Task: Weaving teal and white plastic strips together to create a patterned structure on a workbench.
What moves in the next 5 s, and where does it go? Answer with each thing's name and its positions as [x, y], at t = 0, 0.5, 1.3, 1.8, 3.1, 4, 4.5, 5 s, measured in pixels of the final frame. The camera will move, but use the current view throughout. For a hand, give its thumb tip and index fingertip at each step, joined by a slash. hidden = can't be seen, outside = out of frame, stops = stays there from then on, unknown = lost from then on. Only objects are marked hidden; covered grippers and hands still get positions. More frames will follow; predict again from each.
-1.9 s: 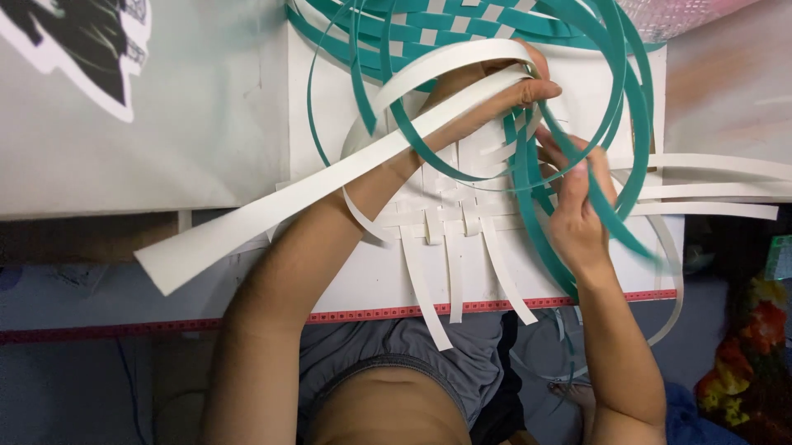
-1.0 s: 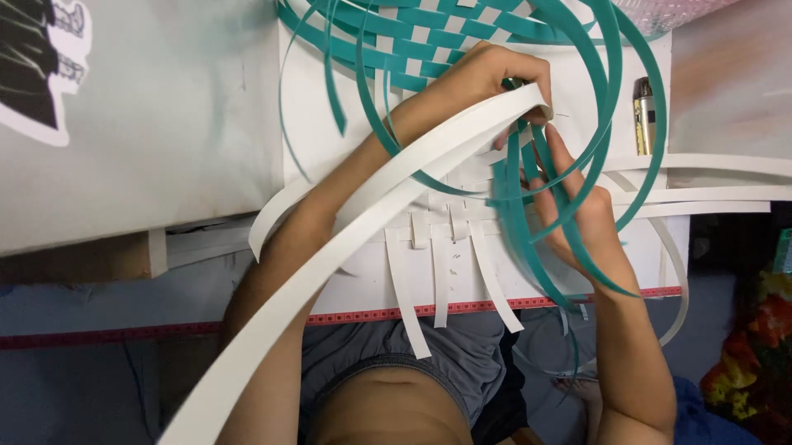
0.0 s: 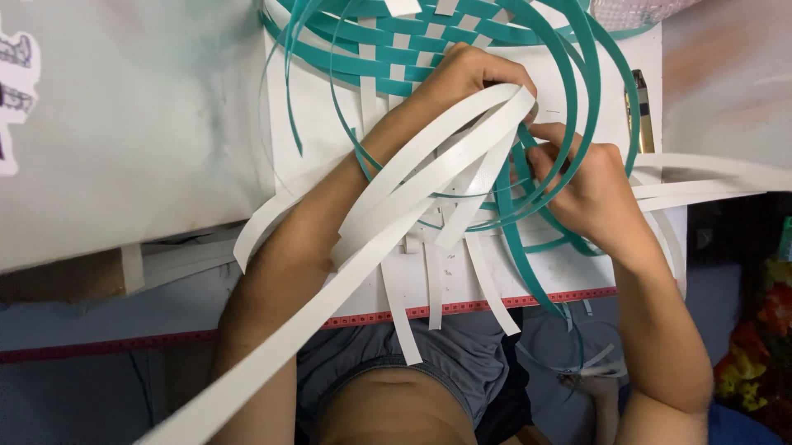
left hand: [528, 108]/[530, 115] [530, 106]/[530, 110] [476, 119]/[496, 60] [518, 77]/[498, 89] [523, 75]/[531, 50] [507, 61]/[507, 61] [504, 54]/[495, 61] [504, 80]/[508, 76]
right hand: [538, 155]/[523, 133] [524, 135]/[535, 165] [514, 121]/[513, 135] [519, 120]/[513, 145] [539, 133]/[502, 104] [541, 135]/[496, 96] [542, 144]/[508, 81] [535, 145]/[503, 87]

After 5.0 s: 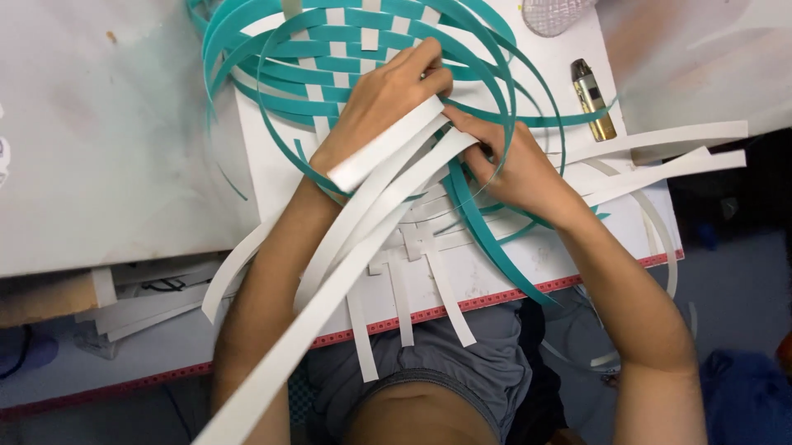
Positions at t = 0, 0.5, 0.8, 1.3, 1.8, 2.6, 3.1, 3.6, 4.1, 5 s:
teal and white woven strip basket: [396, 130] [402, 129] [401, 126] [406, 117] [397, 129] [405, 106] [403, 108] [399, 113] [395, 114] [390, 112]
right hand: [476, 145]/[434, 101] [470, 139]/[439, 113] [468, 146]/[446, 130] [473, 120]/[494, 143] [466, 113]/[450, 115] [468, 100]/[466, 88] [470, 105]/[474, 117] [470, 112]/[479, 122] [465, 107]/[455, 81] [457, 110]/[432, 108]

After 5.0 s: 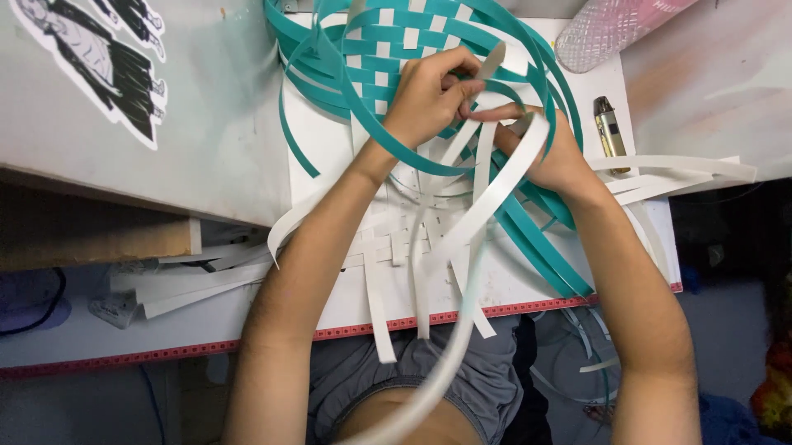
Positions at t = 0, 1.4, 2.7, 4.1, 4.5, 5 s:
left hand: [481, 81]/[479, 84] [486, 114]/[487, 113] [488, 99]/[500, 101] [496, 92]/[503, 95] [488, 81]/[497, 81] [488, 78]/[508, 75]
right hand: [496, 129]/[474, 125] [512, 134]/[503, 121] [504, 129]/[523, 142] [518, 159]/[513, 142] [511, 160]/[501, 133] [672, 128]/[641, 108]

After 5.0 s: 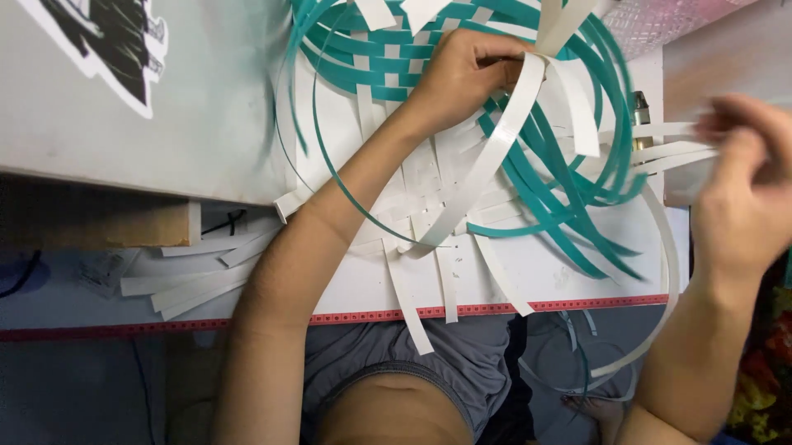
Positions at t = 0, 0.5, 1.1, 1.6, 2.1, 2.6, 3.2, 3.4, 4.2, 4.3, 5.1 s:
teal and white woven strip basket: [448, 109] [453, 109] [460, 109] [464, 108] [462, 105] [463, 101] [461, 99] [460, 100] [454, 101] stops
left hand: [527, 59]/[551, 57] [532, 62]/[550, 64] [521, 71]/[543, 74] [464, 44]/[508, 38] [503, 68]/[504, 63] [524, 13]/[516, 42] [508, 69]/[536, 60] [513, 64]/[518, 65] [501, 69]/[520, 61] [505, 76]/[514, 70] [519, 72]/[527, 69]
right hand: [730, 137]/[698, 110] [565, 157]/[574, 165] [513, 91]/[542, 120] [511, 78]/[549, 116] [525, 99]/[549, 118] [517, 86]/[526, 105] [525, 73]/[521, 76] [524, 76]/[511, 68] [516, 110]/[525, 119] [514, 110]/[524, 114] [511, 112]/[530, 124]

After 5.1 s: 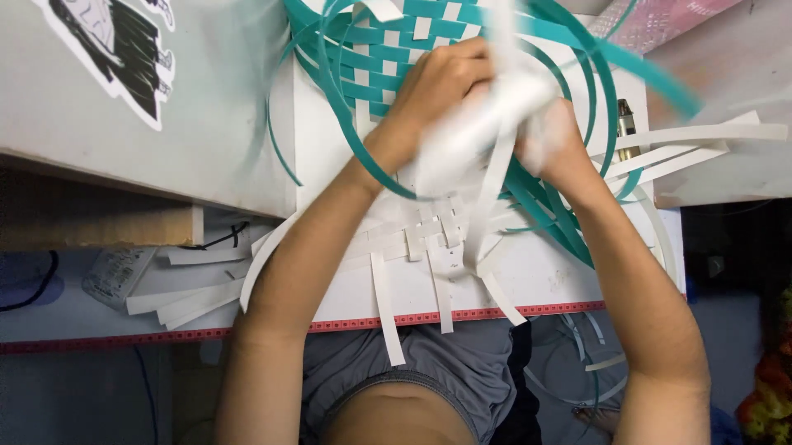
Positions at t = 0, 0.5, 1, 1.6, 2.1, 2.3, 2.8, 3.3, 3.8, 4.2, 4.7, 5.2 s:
left hand: [501, 83]/[509, 80] [489, 72]/[513, 86] [491, 72]/[503, 81] [479, 81]/[506, 91] [486, 91]/[502, 101] [486, 74]/[513, 74] [484, 81]/[493, 92] [496, 60]/[503, 60] [498, 79]/[500, 81] [497, 62]/[504, 65] [510, 95]/[517, 92] [512, 101]/[525, 99]
right hand: [498, 121]/[515, 131] [509, 105]/[521, 118] [513, 108]/[504, 114] [516, 89]/[512, 114] [508, 103]/[490, 120] [516, 116]/[514, 128] [513, 108]/[499, 108] [518, 122]/[505, 111] [514, 130]/[498, 111] [513, 120]/[498, 112] [508, 107]/[505, 110] [481, 132]/[478, 120]

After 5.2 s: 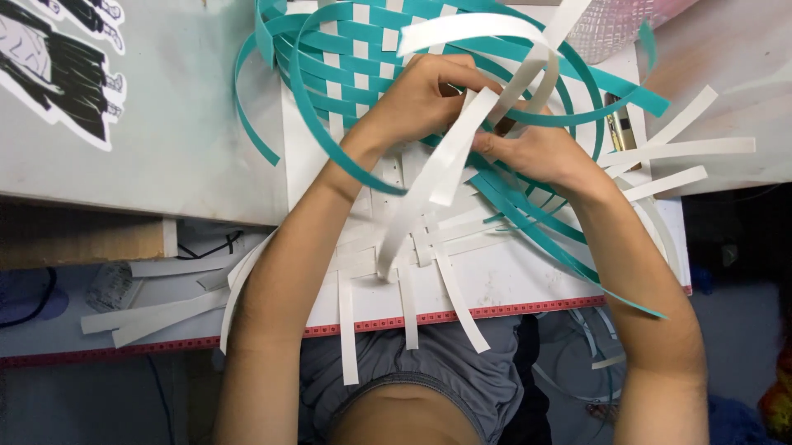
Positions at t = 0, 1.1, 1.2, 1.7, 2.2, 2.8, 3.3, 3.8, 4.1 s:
left hand: [493, 99]/[505, 97] [512, 98]/[510, 107] [517, 94]/[516, 96] [497, 83]/[498, 75] [507, 84]/[513, 92] [493, 82]/[486, 101] [491, 79]/[499, 85] [503, 75]/[504, 83] [475, 93]/[481, 98]
right hand: [464, 132]/[463, 120] [525, 113]/[530, 96] [534, 123]/[531, 100] [529, 154]/[519, 125] [550, 149]/[544, 103] [506, 119]/[524, 146] [508, 108]/[512, 115] [510, 99]/[507, 107] [516, 101]/[500, 108]

